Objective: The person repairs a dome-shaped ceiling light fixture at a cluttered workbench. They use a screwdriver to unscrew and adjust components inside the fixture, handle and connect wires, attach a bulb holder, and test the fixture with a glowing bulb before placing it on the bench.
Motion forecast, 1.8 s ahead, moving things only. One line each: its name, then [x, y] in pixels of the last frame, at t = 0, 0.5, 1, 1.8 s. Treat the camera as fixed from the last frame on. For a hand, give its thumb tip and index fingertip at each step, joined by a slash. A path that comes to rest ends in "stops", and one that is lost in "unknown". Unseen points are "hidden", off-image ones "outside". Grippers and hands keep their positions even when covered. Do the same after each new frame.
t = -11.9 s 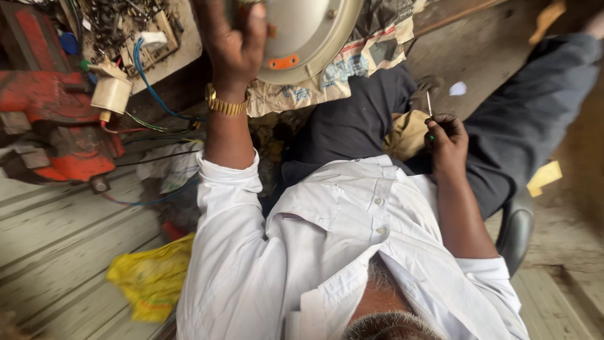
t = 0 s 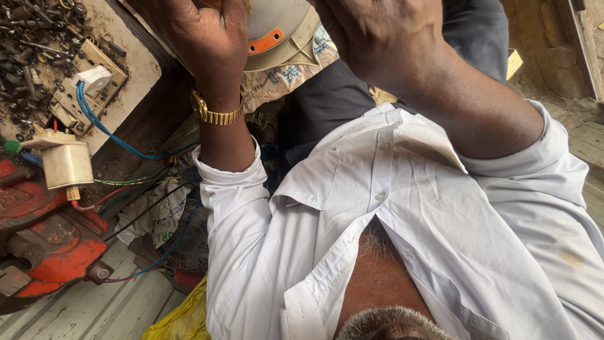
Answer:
white dome-shaped fixture with orange tabs: hidden [275, 23] [271, 14] [270, 11]

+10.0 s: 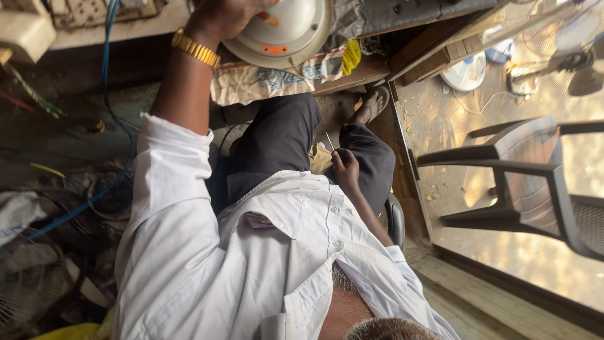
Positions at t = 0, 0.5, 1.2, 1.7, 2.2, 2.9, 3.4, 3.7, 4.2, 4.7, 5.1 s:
green-handled screwdriver: [333, 149] [333, 139] [319, 128] [320, 130] [320, 131] [315, 136] [315, 137] [316, 136] [318, 135] stops
white dome-shaped fixture with orange tabs: hidden hidden [281, 19] [280, 20] [282, 19] [269, 12] [270, 12] [275, 20] [279, 19] [280, 14] [277, 12]
right hand: [327, 135]/[328, 136] [328, 126]/[327, 127] [313, 119]/[312, 122] [314, 122]/[313, 124] [315, 120]/[315, 121] [311, 129]/[311, 132] [310, 130]/[310, 132] [312, 130]/[311, 132] [311, 126]/[310, 129] [311, 123]/[311, 126] [310, 120]/[310, 123]

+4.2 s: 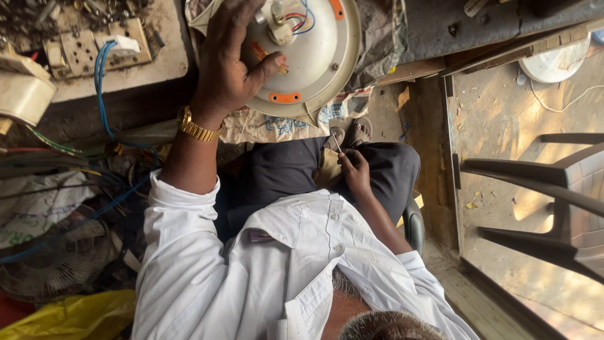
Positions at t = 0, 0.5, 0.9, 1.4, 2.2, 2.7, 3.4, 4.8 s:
left hand: [285, 57]/outside [273, 41]/outside [275, 25]/outside [276, 35]/[260, 25] [283, 58]/[267, 53] [292, 49]/[256, 20] [280, 56]/[254, 28] [282, 57]/[252, 28]

